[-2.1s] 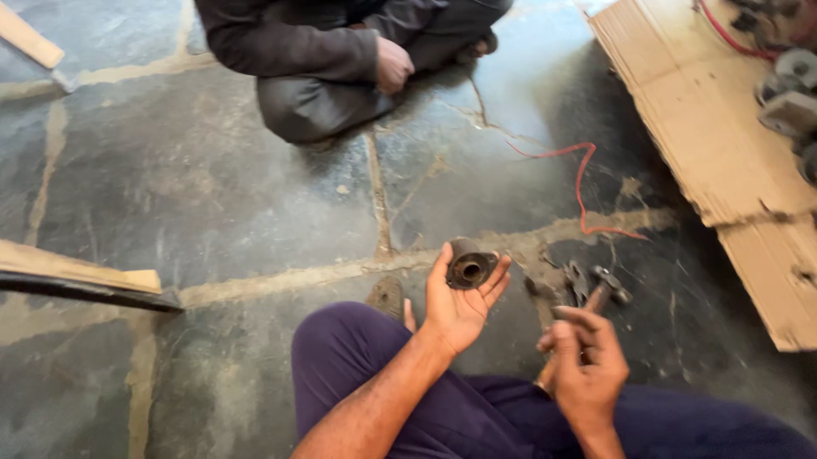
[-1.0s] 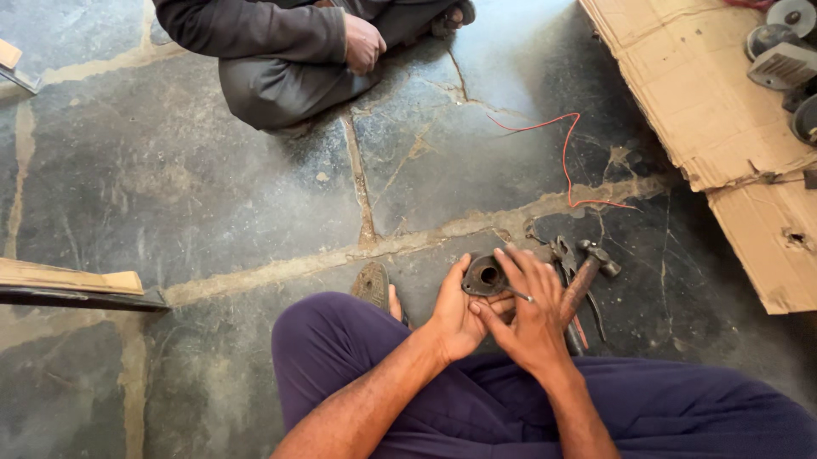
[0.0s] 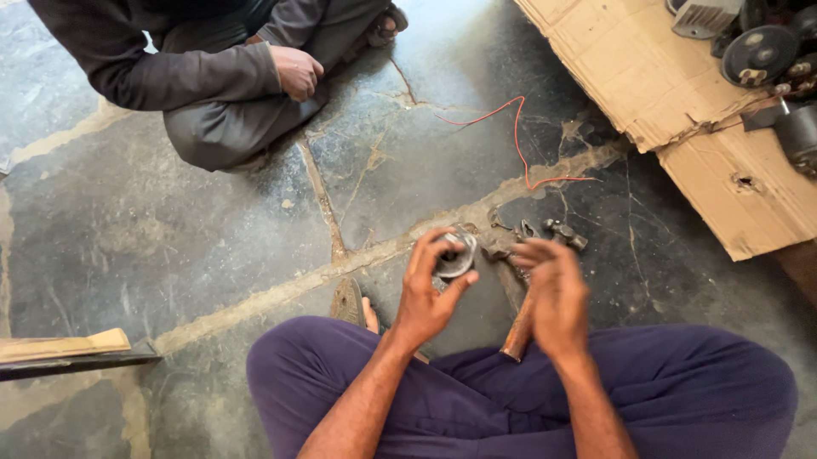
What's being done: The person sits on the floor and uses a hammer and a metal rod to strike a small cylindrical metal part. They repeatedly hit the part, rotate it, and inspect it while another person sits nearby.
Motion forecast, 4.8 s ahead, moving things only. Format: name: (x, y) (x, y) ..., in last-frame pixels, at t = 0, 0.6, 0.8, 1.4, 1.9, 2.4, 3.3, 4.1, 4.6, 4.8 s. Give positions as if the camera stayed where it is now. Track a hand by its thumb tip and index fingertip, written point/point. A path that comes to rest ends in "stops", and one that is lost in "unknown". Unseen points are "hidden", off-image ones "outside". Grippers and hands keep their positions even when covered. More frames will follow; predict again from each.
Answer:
small cylindrical metal housing: (452, 254) (440, 244) (443, 244) (449, 240) (442, 246) (446, 245) (469, 260) (474, 283) (451, 257) hidden
ball-peen hammer with wooden handle: (531, 293) (532, 273) (526, 265) (574, 316) (530, 318) (647, 450) (476, 247) (477, 259) (575, 307) (493, 311)
thin dark metal rod: (467, 242) (464, 233) (464, 239) (467, 237) (467, 247) (471, 249) (485, 260) (471, 253) (463, 248) (458, 259)
left hand: (475, 277)/(460, 247) (466, 259)/(442, 234) (467, 259)/(442, 236) (471, 256)/(447, 237) (468, 260)/(441, 242) (471, 264)/(445, 245) (487, 281)/(468, 250) (497, 291)/(479, 270) (462, 256)/(453, 250) (461, 261)/(451, 255)
right hand: (516, 274)/(532, 245) (550, 294)/(563, 264) (536, 252)/(564, 251) (577, 308)/(580, 275) (549, 339)/(574, 278) (531, 349)/(545, 296) (482, 267)/(499, 266) (483, 280)/(499, 274) (554, 321)/(588, 279) (525, 335)/(543, 270)

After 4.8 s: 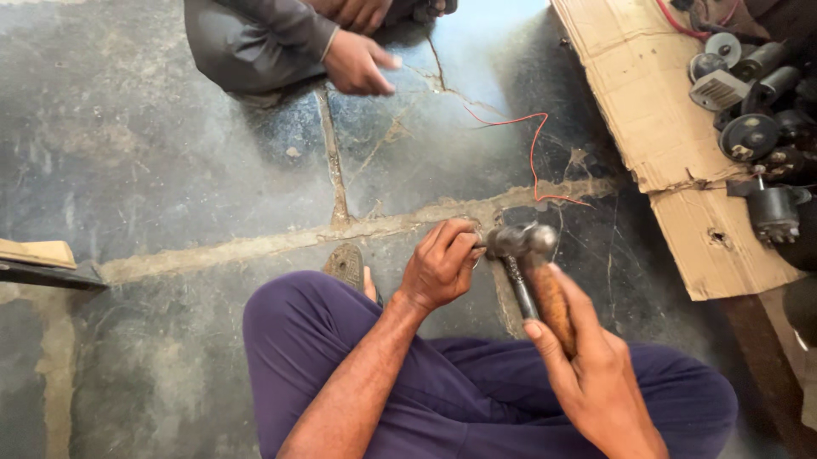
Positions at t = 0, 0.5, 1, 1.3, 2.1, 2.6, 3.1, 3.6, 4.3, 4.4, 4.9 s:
small cylindrical metal housing: hidden hidden hidden hidden hidden hidden hidden hidden (436, 262) (444, 261) (407, 164)
ball-peen hammer with wooden handle: (545, 293) (641, 412) (573, 291) (554, 262) (529, 253) stops
thin dark metal rod: (480, 245) (492, 244) (476, 234) (461, 278) hidden hidden (456, 286) (460, 292) (466, 301) stops
long shiny metal rod: hidden hidden hidden hidden hidden hidden (648, 280) (499, 293) (541, 258) (536, 266) (528, 270)
left hand: (482, 247)/(475, 240) (479, 247)/(475, 239) (468, 244)/(470, 236) (452, 289)/(446, 286) (519, 24)/(516, 32) (463, 131)/(462, 133) (434, 293)/(432, 286) (485, 299)/(483, 281) (426, 241)/(422, 232) (420, 233)/(427, 225) (375, 171)/(425, 173)
right hand: (543, 324)/(571, 269) (547, 333)/(568, 286) (549, 306)/(569, 279) (537, 280)/(565, 268) outside outside (673, 333)/(654, 321) (523, 284)/(508, 289) (538, 280)/(523, 271) (539, 278)/(525, 270) (529, 282)/(517, 277)

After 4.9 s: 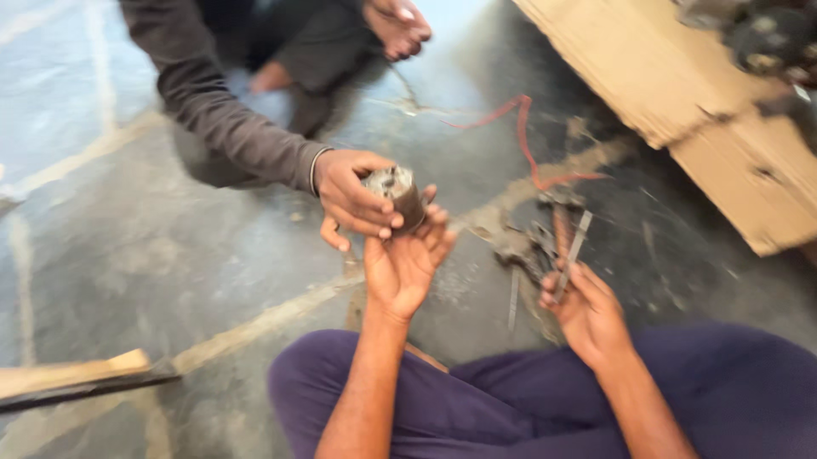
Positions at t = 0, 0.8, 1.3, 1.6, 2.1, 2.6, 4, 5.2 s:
small cylindrical metal housing: (397, 200) (366, 7) (366, 7) (366, 7) (366, 7) (379, 28) (486, 248) (493, 255)
long shiny metal rod: (572, 255) (557, 259) (550, 254) (540, 255) (532, 251) (529, 251) (542, 264) (526, 259)
left hand: (372, 216)/(419, 200) (407, 232)/(421, 229) (373, 233)/(423, 216) (371, 228)/(421, 207) (405, 143)/(363, 135) (381, 51)/(351, 41) (487, 291)/(463, 239) (488, 290)/(476, 240)
right hand: (577, 268)/(561, 266) (557, 272)/(543, 267) (543, 275)/(529, 264) (537, 272)/(524, 265) (527, 265)/(518, 261) (517, 266)/(509, 262) (531, 285)/(518, 276) (507, 289)/(499, 279)

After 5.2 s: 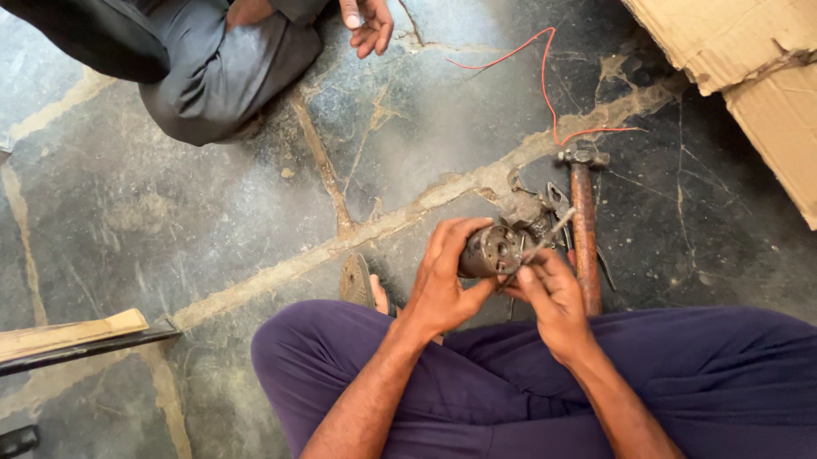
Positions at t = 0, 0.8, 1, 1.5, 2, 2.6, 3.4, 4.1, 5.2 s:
small cylindrical metal housing: (490, 251) (486, 245) (497, 242) (507, 244) (529, 234) (538, 241) (534, 244) hidden hidden
ball-peen hammer with wooden handle: (583, 223) (583, 223) (583, 223) (583, 223) (583, 223) (583, 223) (583, 223) (583, 223) (589, 257)
thin dark metal rod: (511, 309) (511, 309) hidden hidden hidden (524, 224) (521, 227) (520, 227) (507, 229)
long shiny metal rod: (546, 238) (639, 225) stops
left hand: (497, 277)/(482, 221) (450, 264)/(455, 217) (452, 264)/(460, 217) (470, 270)/(464, 219) (487, 221)/(486, 197) (488, 231)/(490, 223) (491, 263)/(491, 227) (492, 242)/(500, 217) (487, 239)/(489, 232)
right hand: (524, 271)/(515, 258) (531, 238)/(547, 237) (518, 269)/(523, 247) (513, 268)/(520, 246) (497, 278)/(505, 254) (502, 229)/(501, 227) (500, 232)/(498, 228) (501, 233)/(502, 230) (584, 272)/(593, 238)

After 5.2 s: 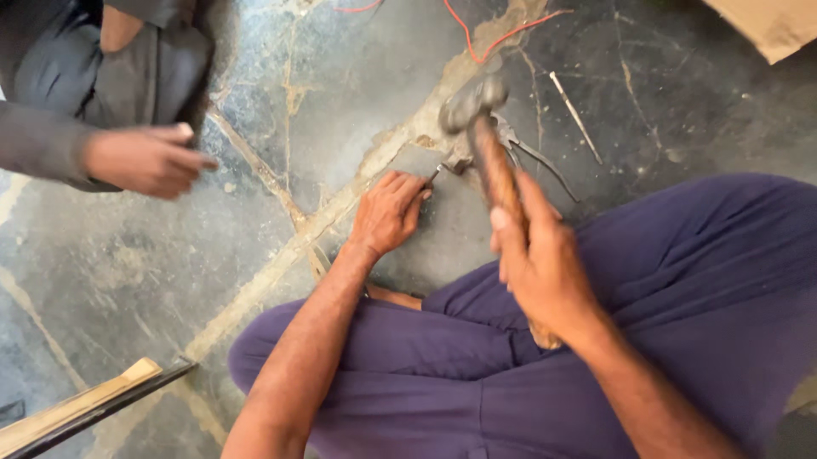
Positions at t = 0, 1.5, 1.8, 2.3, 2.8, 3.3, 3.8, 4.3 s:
small cylindrical metal housing: hidden hidden hidden hidden hidden hidden (414, 207) (386, 205)
ball-peen hammer with wooden handle: (499, 185) (521, 205) (507, 195) (552, 179) (495, 210) (484, 147) (563, 118) (563, 118)
thin dark metal rod: (431, 179) (421, 174) (419, 177) (423, 174) (426, 175) (430, 175) (431, 189) (433, 203)
left hand: (426, 193)/(426, 185) (419, 190)/(417, 181) (418, 189)/(416, 180) (416, 195)/(414, 187) (418, 192)/(414, 184) (421, 196)/(412, 192) (428, 216)/(414, 183) (413, 220)/(382, 188)
right hand: (499, 204)/(508, 159) (517, 222)/(533, 176) (506, 227)/(525, 175) (531, 227)/(547, 173) (490, 224)/(491, 193) (480, 175)/(502, 128) (435, 193)/(436, 177) (462, 206)/(457, 178)

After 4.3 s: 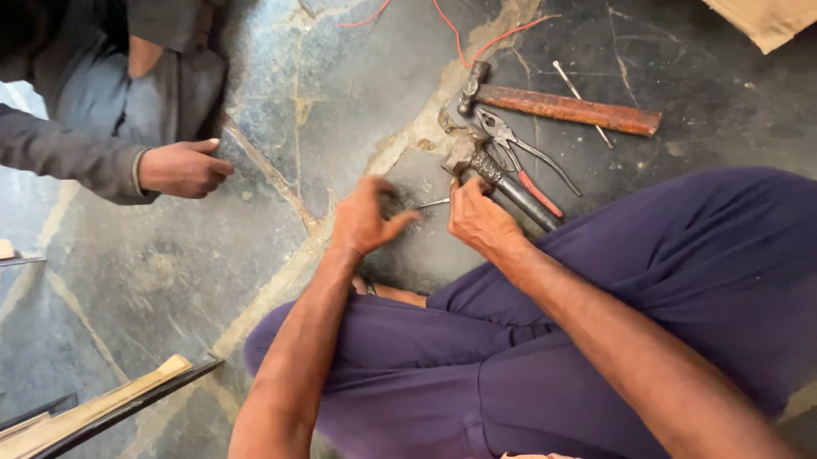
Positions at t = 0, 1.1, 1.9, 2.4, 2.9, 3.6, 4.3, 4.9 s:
small cylindrical metal housing: (389, 207) (420, 208) hidden hidden hidden (412, 221) hidden hidden
ball-peen hammer with wooden handle: (559, 107) (559, 107) (540, 125) (499, 130) (583, 158) (523, 185) (514, 191) (492, 199)
thin dark metal rod: (434, 203) (428, 194) (427, 189) (427, 182) (430, 180) (439, 208) (432, 187) (432, 180)
left hand: (416, 220)/(385, 191) (427, 206)/(426, 190) (431, 202)/(427, 193) (427, 198)/(425, 187) (428, 199)/(425, 192) (428, 215)/(429, 195) (430, 201)/(428, 195) (429, 199)/(427, 192)
right hand: (462, 204)/(457, 177) (435, 190)/(443, 186) (514, 128)/(534, 108) (498, 178)/(519, 134) (512, 221)/(553, 143) (507, 200)/(526, 157) (499, 208)/(519, 167) (490, 208)/(504, 157)

